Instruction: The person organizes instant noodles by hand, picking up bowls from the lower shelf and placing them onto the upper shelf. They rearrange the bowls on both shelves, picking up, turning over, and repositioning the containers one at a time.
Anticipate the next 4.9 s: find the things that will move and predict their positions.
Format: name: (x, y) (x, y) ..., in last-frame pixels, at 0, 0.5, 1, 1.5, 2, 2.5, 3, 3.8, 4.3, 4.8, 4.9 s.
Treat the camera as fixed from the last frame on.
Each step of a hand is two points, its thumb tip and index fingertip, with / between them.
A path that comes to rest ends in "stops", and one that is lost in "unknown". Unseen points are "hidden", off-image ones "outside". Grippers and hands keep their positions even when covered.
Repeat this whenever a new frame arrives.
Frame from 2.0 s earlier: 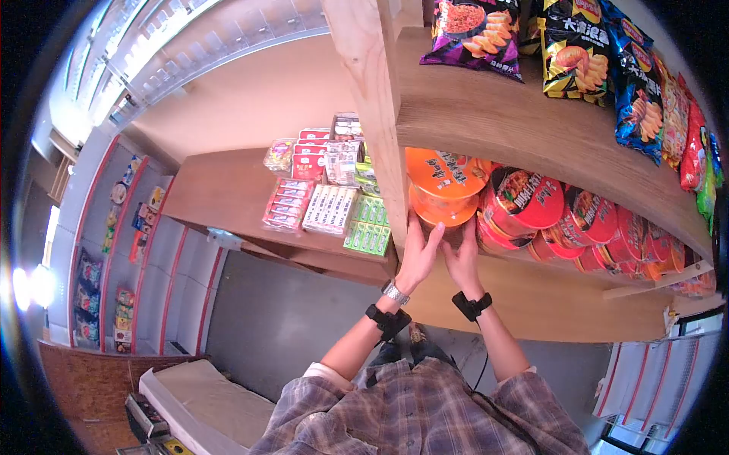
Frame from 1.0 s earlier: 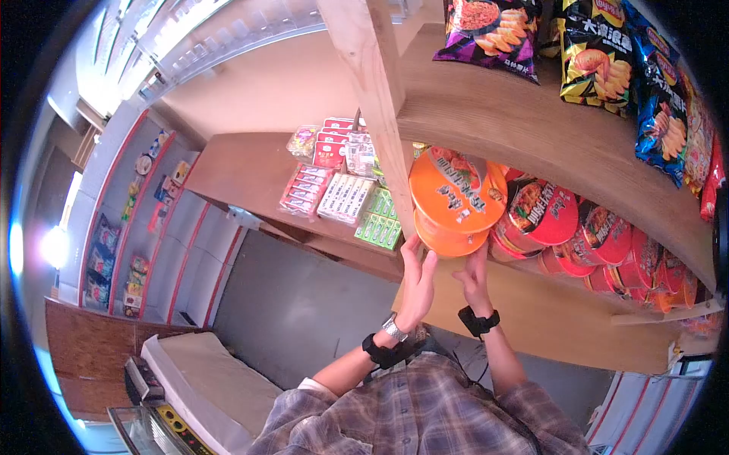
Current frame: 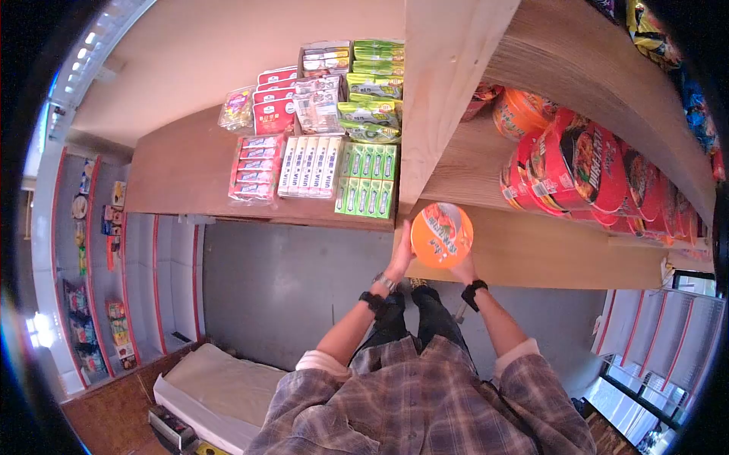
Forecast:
stack of orange noodle bowls: (441, 235) (440, 221) (447, 217) stops
stack of red noodle bowls: (564, 168) (564, 168) (564, 168) (564, 168) (564, 168) (570, 163) (534, 299) (439, 268) stops
left hand: (406, 225)/(422, 225) (404, 236)/(413, 235) (408, 222)/(413, 217) (411, 225)/(412, 218) (411, 230)/(411, 225) (519, 153)/(519, 138) (503, 318)/(494, 278) (431, 273)/(416, 258) (418, 270)/(411, 261) (592, 186)/(575, 167) (599, 213)/(581, 181)
right hand: (434, 262)/(442, 241) (441, 255)/(457, 232) (466, 284)/(484, 261) (509, 276)/(520, 250) (522, 274)/(531, 247) (555, 231)/(591, 194) (506, 321)/(526, 287) (440, 283)/(444, 259) (521, 269)/(537, 252) (603, 222)/(616, 199) (588, 237)/(618, 211)

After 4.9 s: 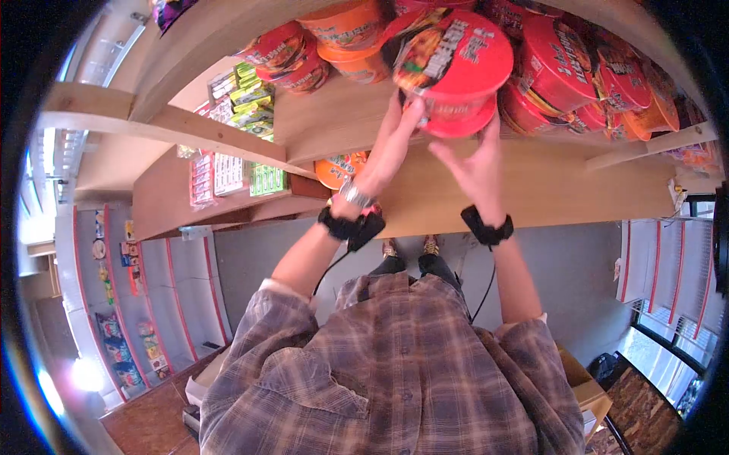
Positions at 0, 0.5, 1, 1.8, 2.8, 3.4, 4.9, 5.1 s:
stack of red noodle bowls: (453, 71) (438, 212) (410, 172) (396, 163) stops
stack of red noodle bowls: (550, 77) (550, 77) (550, 77) (547, 72) (419, 213) (405, 207) stops
stack of red noodle bowls: (613, 89) (613, 89) (613, 89) (613, 89) (613, 89) (613, 89) (572, 189) (505, 197)
left hand: (420, 105)/(414, 86) (426, 251)/(402, 193) (412, 192)/(394, 179) (543, 123)/(508, 62) (415, 236)/(396, 211) (408, 258)/(396, 241) (555, 239)/(526, 171) (506, 231)/(473, 189)
right hand: (437, 139)/(484, 96) (433, 236)/(451, 200) (410, 189)/(418, 165) (548, 119)/(575, 109) (429, 231)/(434, 215) (427, 229)/(434, 217) (539, 233)/(559, 197) (498, 230)/(504, 206)

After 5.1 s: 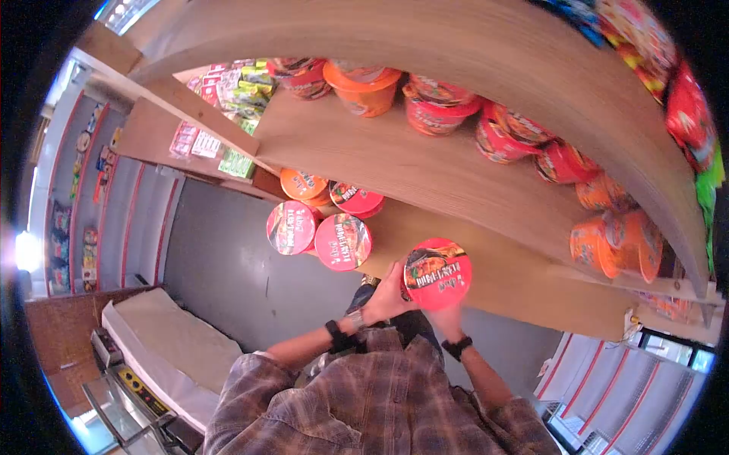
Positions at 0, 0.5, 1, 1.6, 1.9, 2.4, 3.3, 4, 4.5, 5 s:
stack of red noodle bowls: (436, 274) (410, 216) stops
stack of orange noodle bowls: (615, 245) (615, 245) (615, 245) (621, 280) (499, 301) (395, 262) stops
stack of orange noodle bowls: (601, 191) (601, 191) (601, 191) (601, 191) (601, 191) (601, 191) (591, 198) (580, 303) (471, 244) (459, 233)
left hand: (425, 305)/(411, 253) (417, 260)/(385, 228) (524, 306)/(527, 267) (584, 303)/(601, 240) (474, 326)/(459, 273) (395, 282)/(384, 269) (396, 321)/(385, 307) (489, 321)/(485, 312) (376, 373)/(373, 378) (376, 377)/(377, 384)
right hand: (421, 298)/(439, 278) (409, 236)/(416, 218) (544, 296)/(563, 288) (562, 303)/(596, 279) (477, 326)/(487, 303) (406, 278)/(407, 266) (593, 202)/(601, 191) (545, 315)/(564, 296) (454, 265)/(471, 239) (459, 261)/(470, 243)

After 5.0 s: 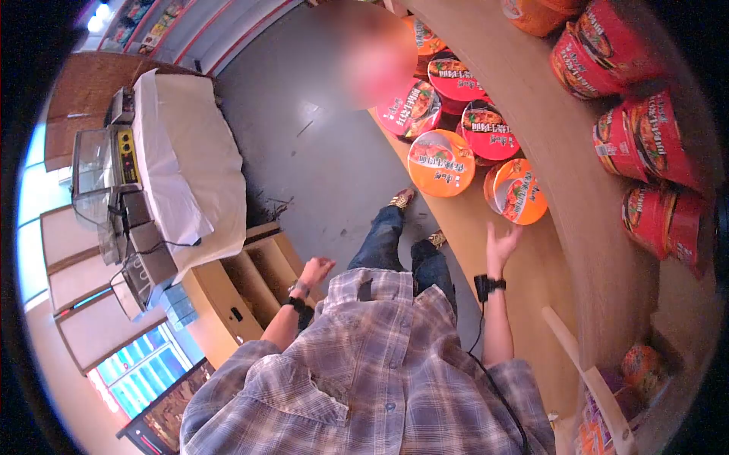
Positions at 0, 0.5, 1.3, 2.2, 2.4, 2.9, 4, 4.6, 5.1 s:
stack of red noodle bowls: (666, 225) (666, 225) (632, 333) (469, 222) (470, 223) (472, 227) stops
stack of red noodle bowls: (644, 136) (644, 136) (644, 136) (644, 136) (644, 136) (644, 136) (644, 148) (648, 182) (533, 338)
left hand: (334, 262)/(330, 270) (497, 199)/(481, 221) (525, 259)/(534, 254) (446, 203)/(455, 204) (449, 201)/(461, 203) (446, 211)/(454, 213) (402, 180)/(407, 189) (416, 180)/(407, 181) (389, 240)/(379, 235)
right hand: (494, 219)/(516, 213) (638, 268)/(665, 293) (579, 310)/(616, 327) (456, 234)/(479, 227) (459, 242)/(482, 230) (462, 250)/(487, 234) (631, 148)/(675, 157) (638, 187)/(662, 180) (514, 358)/(525, 327)

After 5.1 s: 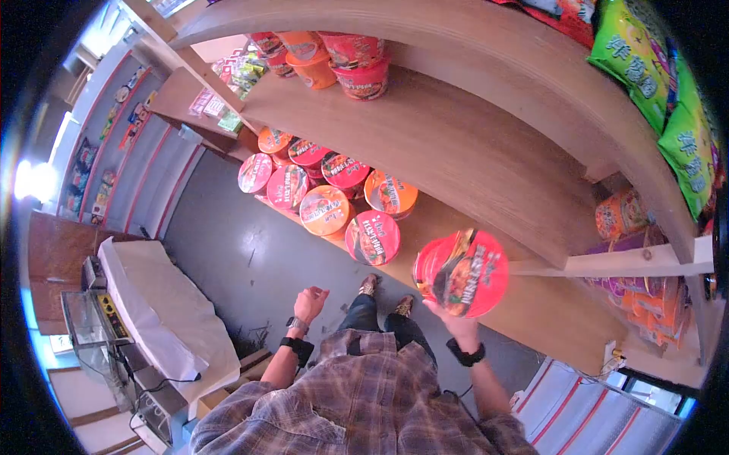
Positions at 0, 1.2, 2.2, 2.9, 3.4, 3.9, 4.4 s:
stack of red noodle bowls: (462, 273) (439, 219) stops
stack of red noodle bowls: (359, 66) (359, 66) (430, 294) (425, 264) stops
stack of orange noodle bowls: (310, 60) (310, 60) (310, 60) (310, 60) (310, 60) (307, 66) (337, 139)
left hand: (326, 290)/(320, 292) (281, 127)/(288, 113) (378, 294)/(399, 247) (400, 295)/(400, 280) (278, 102)/(276, 86) (317, 74)/(300, 53) (315, 193)/(320, 141)
right hand: (453, 298)/(452, 273) (368, 141)/(374, 138) (400, 315)/(434, 292) (410, 283)/(425, 269) (376, 319)/(382, 304) (311, 76)/(321, 60) (320, 195)/(359, 147)

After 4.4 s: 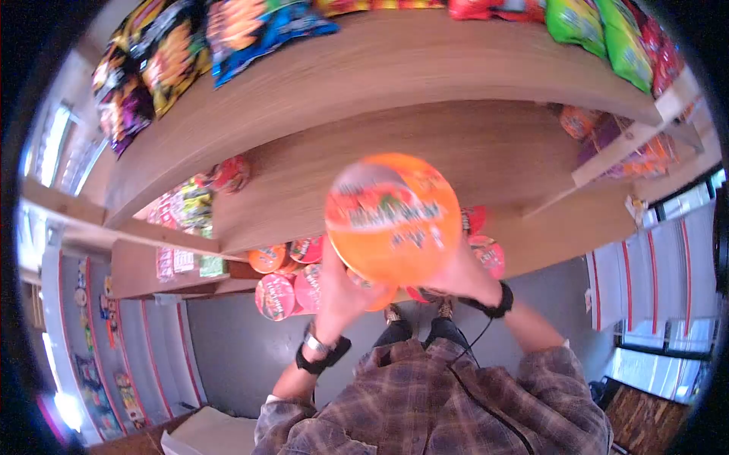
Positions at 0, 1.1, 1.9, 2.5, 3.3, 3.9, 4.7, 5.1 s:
stack of orange noodle bowls: (393, 220) (502, 216) stops
stack of red noodle bowls: (226, 175) (226, 175) (226, 175) (219, 175) (322, 250) (535, 297) (497, 255) (497, 255)
left hand: (390, 279)/(357, 231) (497, 304)/(496, 285) (332, 296)/(326, 279) (228, 165)/(199, 165) (366, 301)/(339, 280) (528, 322)/(527, 273) (480, 328)/(474, 311) (535, 316)/(533, 304)
right hand: (404, 278)/(414, 214) (491, 235)/(510, 210) (527, 273)/(519, 268) (315, 283)/(312, 279) (418, 312)/(427, 261) (536, 316)/(542, 284) (507, 285)/(529, 264) (531, 340)/(533, 337)

